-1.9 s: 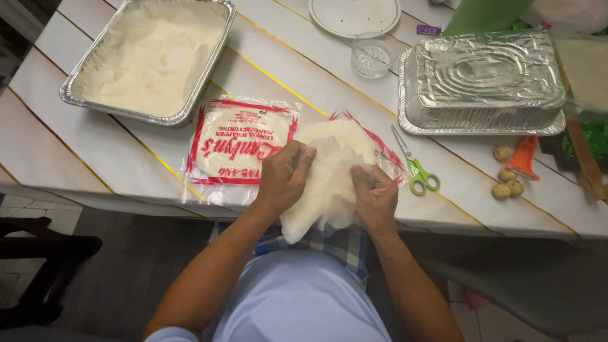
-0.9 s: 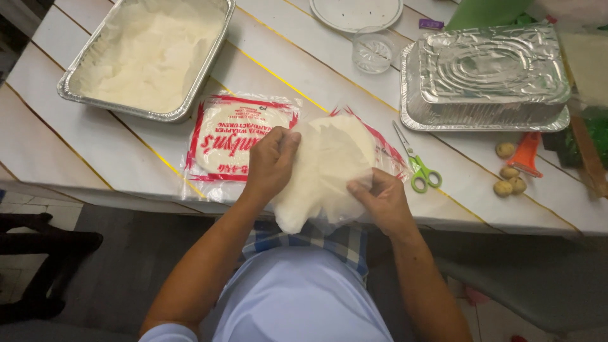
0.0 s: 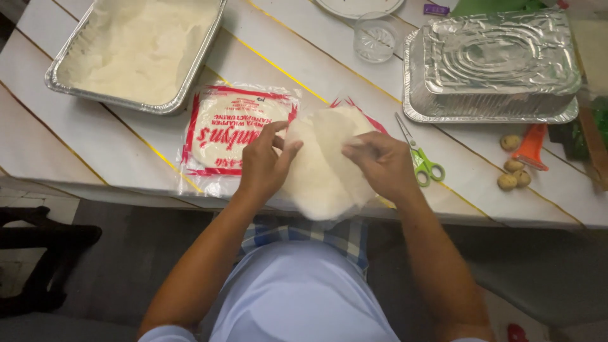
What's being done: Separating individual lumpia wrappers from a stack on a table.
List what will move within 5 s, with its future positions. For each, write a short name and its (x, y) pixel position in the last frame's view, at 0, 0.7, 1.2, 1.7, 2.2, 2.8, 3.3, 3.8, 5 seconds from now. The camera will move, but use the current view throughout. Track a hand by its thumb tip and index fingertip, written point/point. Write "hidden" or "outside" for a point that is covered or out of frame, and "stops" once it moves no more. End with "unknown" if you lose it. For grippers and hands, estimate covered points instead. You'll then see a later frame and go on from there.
thin translucent lumpia wrapper: (323, 166) (326, 185) (343, 178) (351, 154) (351, 144) (346, 163) (343, 160) (340, 161) (332, 168)
small stack of round lumpia wrappers: (329, 165) (328, 187) (345, 180) (352, 159) (353, 149) (353, 169) (352, 168) (344, 169) (342, 172)
left hand: (298, 140)/(285, 125) (328, 172)/(334, 145) (357, 181)/(368, 122) (359, 141)/(347, 130) (351, 128)/(350, 123) (335, 150)/(331, 150) (319, 128)/(322, 140) (341, 147)/(331, 133) (316, 133)/(314, 146)
right hand: (342, 149)/(348, 144) (336, 194)/(343, 144) (359, 173)/(365, 132) (387, 158)/(417, 139) (378, 143)/(385, 140) (373, 146)/(373, 147) (373, 150)/(374, 153) (369, 146)/(371, 149) (372, 148)/(370, 154)

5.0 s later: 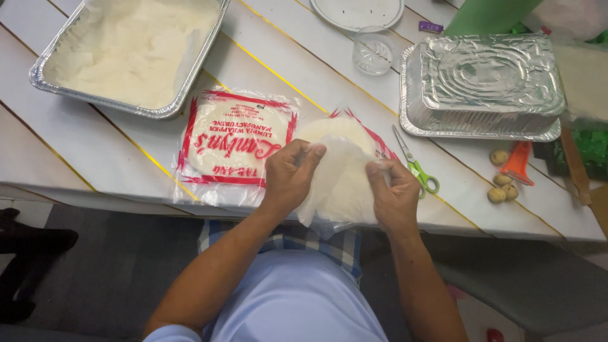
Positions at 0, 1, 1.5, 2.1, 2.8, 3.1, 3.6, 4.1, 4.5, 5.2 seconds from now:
thin translucent lumpia wrapper: (334, 181) (334, 183) (330, 185) (328, 185) (335, 193) (325, 193) (320, 191) (317, 191) (317, 190) (310, 194)
small stack of round lumpia wrappers: (344, 185) (342, 188) (338, 190) (338, 190) (341, 197) (337, 196) (336, 195) (339, 196) (339, 196) (335, 206)
left hand: (320, 146)/(317, 158) (321, 155)/(320, 163) (313, 150)/(311, 162) (308, 151)/(307, 163) (338, 167)/(334, 166) (328, 163)/(324, 166) (318, 157)/(318, 165) (314, 154)/(312, 162) (315, 157)/(314, 165) (315, 161)/(311, 169)
right hand: (373, 162)/(371, 168) (366, 163)/(358, 171) (366, 164)/(356, 173) (365, 166)/(355, 174) (354, 171)/(353, 173) (350, 168)/(347, 172) (352, 166)/(346, 173) (357, 167)/(353, 173) (356, 172)/(351, 179) (330, 188)/(335, 189)

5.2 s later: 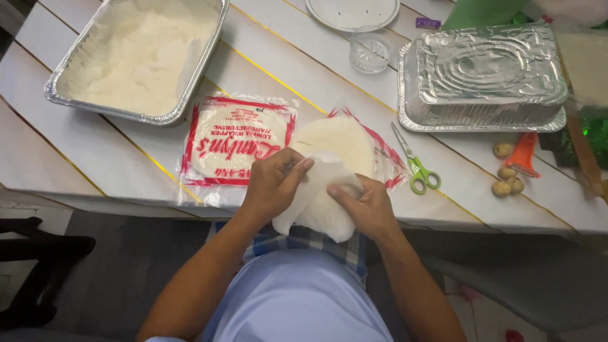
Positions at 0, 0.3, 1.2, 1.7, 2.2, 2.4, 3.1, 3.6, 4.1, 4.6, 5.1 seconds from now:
left hand: (309, 161)/(307, 169) (305, 158)/(303, 166) (292, 151)/(292, 159) (288, 150)/(291, 156) (297, 160)/(296, 162) (311, 179)/(299, 158) (310, 174)/(306, 174) (284, 159)/(289, 167) (281, 157)/(283, 166) (287, 164)/(284, 170) (297, 159)/(298, 167)
right hand: (327, 187)/(332, 188) (330, 188)/(333, 189) (337, 188)/(339, 192) (338, 187)/(342, 192) (336, 186)/(342, 190) (336, 181)/(341, 186) (335, 182)/(337, 187) (341, 176)/(342, 188) (345, 175)/(346, 187) (346, 175)/(347, 186) (356, 179)/(357, 192)

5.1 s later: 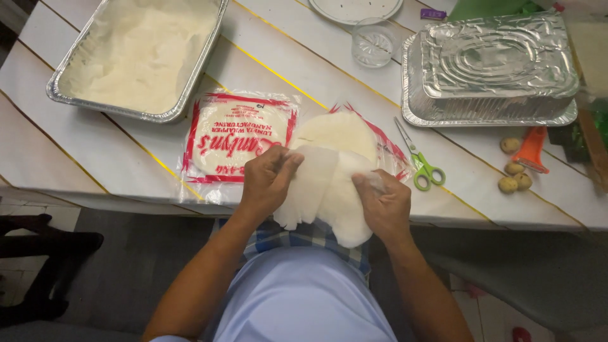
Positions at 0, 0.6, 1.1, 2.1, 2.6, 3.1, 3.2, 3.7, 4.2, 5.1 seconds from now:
thin translucent lumpia wrapper: (306, 184) (304, 184) (304, 183) (299, 183) (298, 182) (296, 181) (297, 181) (295, 186) (291, 181) (289, 187)
small stack of round lumpia wrappers: (346, 198) (345, 198) (345, 198) (345, 197) (345, 196) (343, 193) (343, 193) (327, 204) (328, 196) (331, 196)
left hand: (298, 155)/(298, 164) (293, 155)/(294, 166) (290, 154)/(294, 164) (278, 154)/(281, 163) (278, 153)/(281, 163) (276, 153)/(278, 162) (275, 153)/(277, 163) (288, 159)/(290, 166) (291, 179)/(285, 164) (275, 159)/(275, 174)
right hand: (358, 175)/(358, 188) (358, 174)/(358, 185) (359, 172)/(357, 182) (362, 174)/(359, 182) (364, 174)/(360, 184) (364, 174)/(366, 186) (365, 174)/(363, 188) (336, 186)/(337, 178) (337, 165)/(335, 169) (353, 169)/(353, 177)

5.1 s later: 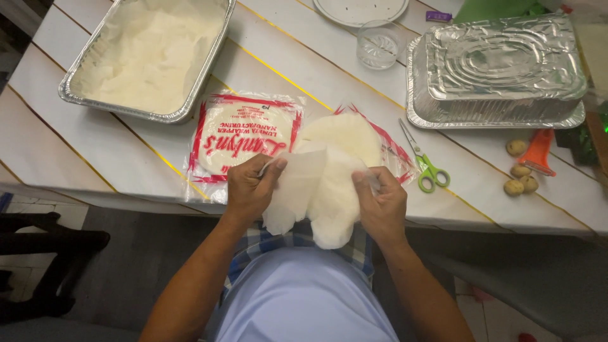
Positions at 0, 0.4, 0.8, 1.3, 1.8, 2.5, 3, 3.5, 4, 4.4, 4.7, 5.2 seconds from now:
thin translucent lumpia wrapper: (295, 188) (286, 183) (278, 181) (243, 172) (237, 167) (124, 49) outside outside outside (219, 117) stops
small stack of round lumpia wrappers: (336, 198) (339, 196) (339, 189) (340, 168) (356, 170) stops
left hand: (281, 160)/(281, 175) (270, 157)/(273, 171) (265, 156)/(264, 167) (233, 153)/(234, 154) (231, 151)/(235, 148) (136, 69)/(131, 64) (144, 11)/(143, 15) (182, 45)/(171, 32) (193, 72)/(188, 53) (191, 72)/(186, 50) (181, 59)/(174, 43) (327, 144)/(323, 126)
right hand: (358, 171)/(359, 179) (366, 173)/(366, 180) (364, 161)/(369, 167) (355, 144)/(372, 128) (272, 165)/(272, 156) (195, 49)/(203, 52) outside (206, 18)/(217, 10) (212, 14)/outside (215, 5)/outside (290, 43)/(295, 21) (465, 222)/(476, 185)

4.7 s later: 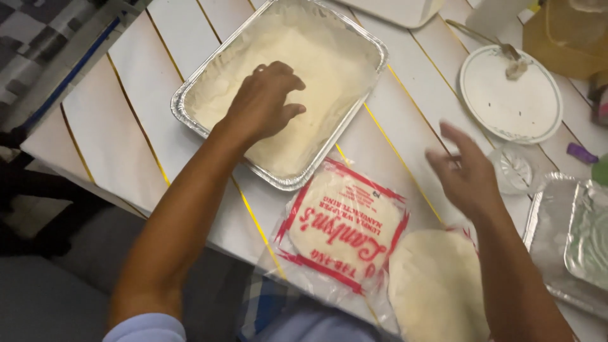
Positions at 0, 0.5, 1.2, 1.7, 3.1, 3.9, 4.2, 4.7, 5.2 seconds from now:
small stack of round lumpia wrappers: (439, 290) (439, 290) (439, 290) (470, 320) (455, 326) (458, 332) (457, 329) stops
left hand: (302, 110)/(301, 89) (428, 275)/(434, 259) outside outside outside outside outside outside outside
right hand: (432, 152)/(443, 125) outside outside outside outside outside outside outside outside

